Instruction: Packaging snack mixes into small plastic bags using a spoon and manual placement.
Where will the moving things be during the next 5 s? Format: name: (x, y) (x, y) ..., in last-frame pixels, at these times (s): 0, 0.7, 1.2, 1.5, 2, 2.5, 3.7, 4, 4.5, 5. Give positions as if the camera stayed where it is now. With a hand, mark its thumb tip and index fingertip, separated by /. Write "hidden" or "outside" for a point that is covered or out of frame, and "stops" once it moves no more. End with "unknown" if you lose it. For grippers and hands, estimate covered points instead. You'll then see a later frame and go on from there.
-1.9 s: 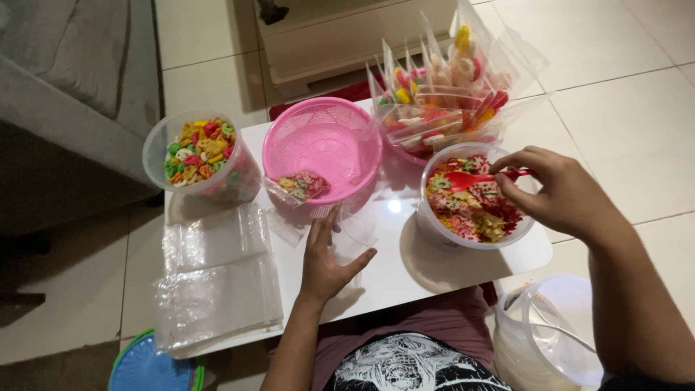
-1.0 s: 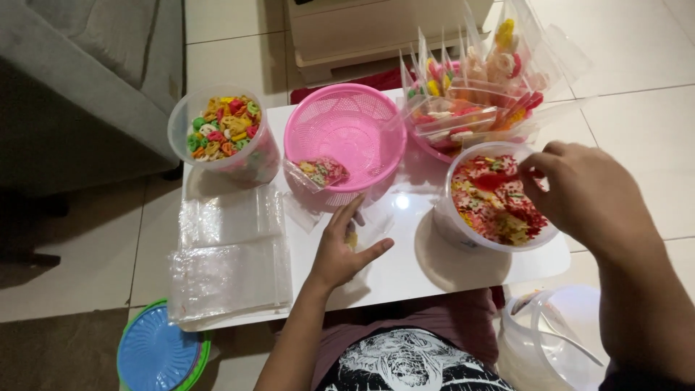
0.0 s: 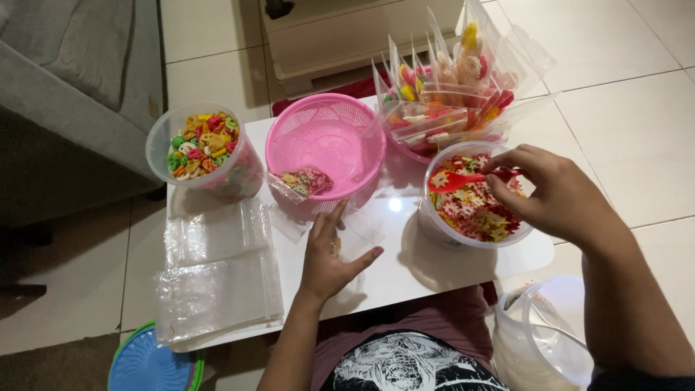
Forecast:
red plastic spoon: (469, 179) (464, 169) (481, 193) (476, 188) (470, 200) (471, 189) (473, 204) (477, 187) (473, 194) (474, 198)
left hand: (378, 252)/(347, 198) (383, 258)/(358, 205) stops
right hand: (491, 185)/(486, 173) (481, 180)/(481, 165) (489, 198)/(486, 191) (498, 190)/(490, 185) (467, 205)/(467, 195) (491, 194)/(485, 188) (488, 205)/(486, 201) (500, 190)/(491, 184) (480, 198)/(477, 190) (490, 200)/(488, 195)

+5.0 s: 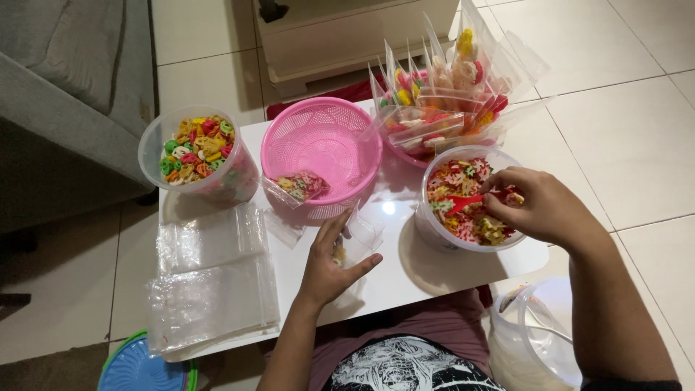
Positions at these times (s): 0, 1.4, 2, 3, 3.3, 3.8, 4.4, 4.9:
red plastic spoon: (471, 201) (477, 203) (478, 196) (465, 191) (408, 214) (483, 177) (473, 191) (479, 191)
small clear plastic snack bag: (350, 248) (349, 247) (349, 246) (359, 248) (364, 248) (354, 246) stops
left hand: (377, 258)/(352, 209) (378, 258)/(353, 207) (377, 258)/(352, 209) (391, 263)/(363, 203) (402, 268)/(369, 202) (385, 258)/(359, 206) (378, 254)/(352, 206) (380, 254)/(353, 206)
right hand: (487, 203)/(485, 198) (491, 204)/(489, 200) (490, 201)/(488, 194) (483, 194)/(476, 185) (425, 221)/(422, 209) (499, 189)/(500, 176) (488, 195)/(482, 189) (492, 196)/(485, 188)

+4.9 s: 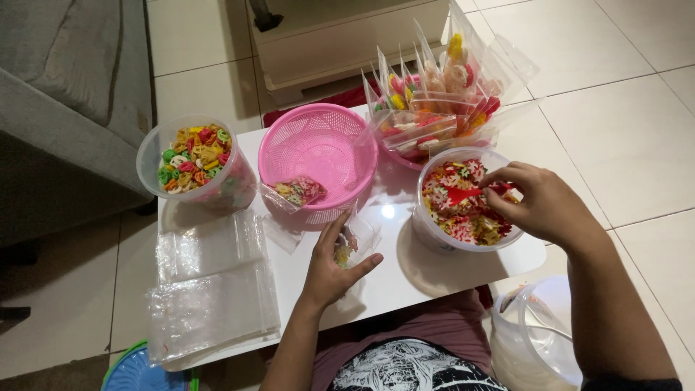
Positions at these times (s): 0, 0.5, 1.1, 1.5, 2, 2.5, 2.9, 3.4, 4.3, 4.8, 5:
red plastic spoon: (474, 192) (464, 191) (471, 199) (437, 204) (476, 206) (468, 197) (468, 192) (441, 186) (491, 206) stops
small clear plastic snack bag: (351, 248) (351, 248) (350, 249) (361, 249) (354, 252) (354, 251) (355, 252) (355, 255) (340, 278) (387, 233) (381, 235)
left hand: (378, 257)/(350, 209) (379, 257)/(352, 208) (379, 258)/(352, 209) (396, 266)/(365, 207) (385, 265)/(355, 209) (385, 265)/(355, 210) (387, 265)/(357, 207) (388, 268)/(360, 212) (292, 240)/(356, 212) (318, 242)/(342, 227) (321, 244)/(336, 226)
right hand: (487, 197)/(480, 189) (473, 200)/(471, 189) (487, 200)/(482, 196) (451, 217)/(445, 201) (486, 205)/(480, 201) (486, 199)/(480, 193) (492, 197)/(484, 190) (461, 199)/(457, 185) (348, 294)/(338, 272) (389, 245)/(390, 220) (385, 239)/(383, 218)

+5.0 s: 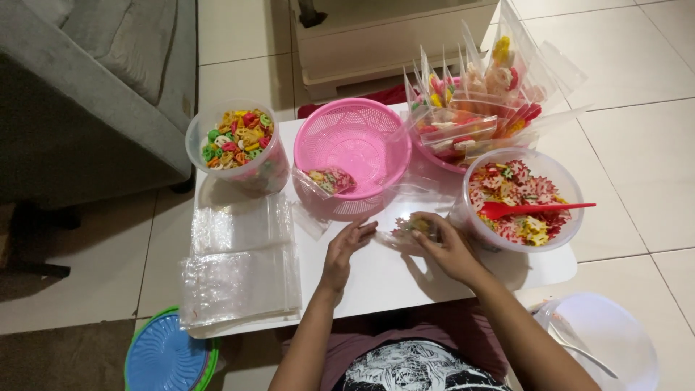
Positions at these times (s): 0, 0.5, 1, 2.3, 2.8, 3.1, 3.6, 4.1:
small clear plastic snack bag: (410, 229) (365, 229) (370, 232) (366, 237) (364, 244) (365, 246) (364, 239) (364, 240)
left hand: (353, 231)/(367, 217) (357, 244)/(347, 219) (359, 238)/(353, 221) (362, 237)/(363, 230) (360, 233)/(361, 231) (359, 233)/(357, 228) (375, 250)/(364, 230) (372, 247)/(366, 230)
right hand: (415, 234)/(414, 214) (378, 246)/(378, 222) (371, 251)/(372, 227) (377, 231)/(374, 223) (371, 234)/(368, 232) (370, 234)/(370, 231) (382, 223)/(378, 226) (375, 228)/(376, 223)

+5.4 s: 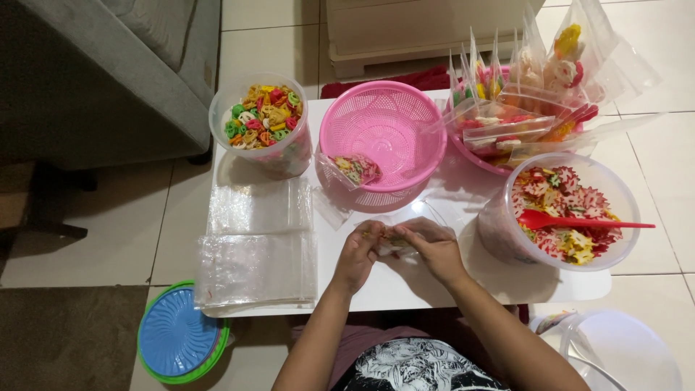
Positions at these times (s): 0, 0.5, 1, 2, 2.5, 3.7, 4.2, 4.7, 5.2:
red plastic spoon: (581, 223) (581, 223) (581, 223) (581, 223) (581, 223) (550, 208) (552, 209) (543, 219) (545, 224)
small clear plastic snack bag: (391, 240) (417, 230) (413, 242) (387, 242) stops
clear tub of red and yellow flower-shaped snacks: (566, 213) (566, 213) (566, 213) (566, 213) (554, 213) (543, 217) stops
left hand: (375, 227)/(381, 225) (349, 226)/(359, 205) (363, 232)/(368, 206) (420, 249)/(380, 192) stops
right hand: (395, 231)/(395, 228) (405, 230)/(407, 220) (401, 245)/(402, 243) (536, 243)/(532, 220) (600, 194)/(624, 198) (555, 211)/(549, 202) (562, 213)/(560, 207) (551, 225)/(549, 216) (552, 227)/(546, 223)

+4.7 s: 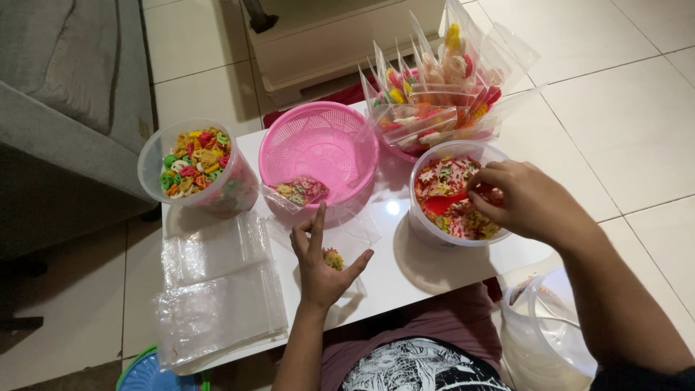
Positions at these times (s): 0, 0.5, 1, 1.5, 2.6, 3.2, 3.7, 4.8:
red plastic spoon: (456, 200) (459, 203) (460, 195) (399, 216) (457, 197) (459, 191) (414, 206) (463, 189)
small clear plastic snack bag: (338, 254) (336, 255) (336, 256) (358, 267) (345, 259) (346, 259) (355, 262) (349, 256)
left hand: (370, 253)/(320, 206) (368, 253)/(318, 207) (369, 254)/(320, 207) (392, 267)/(362, 209) (376, 262)/(337, 205) (377, 261)/(338, 205) (394, 268)/(355, 206) (377, 261)/(351, 213)
right hand: (474, 202)/(472, 194) (475, 203)/(472, 201) (484, 194)/(481, 192) (422, 218)/(422, 207) (476, 194)/(472, 189) (479, 190)/(476, 186) (439, 210)/(434, 193) (478, 187)/(474, 183)

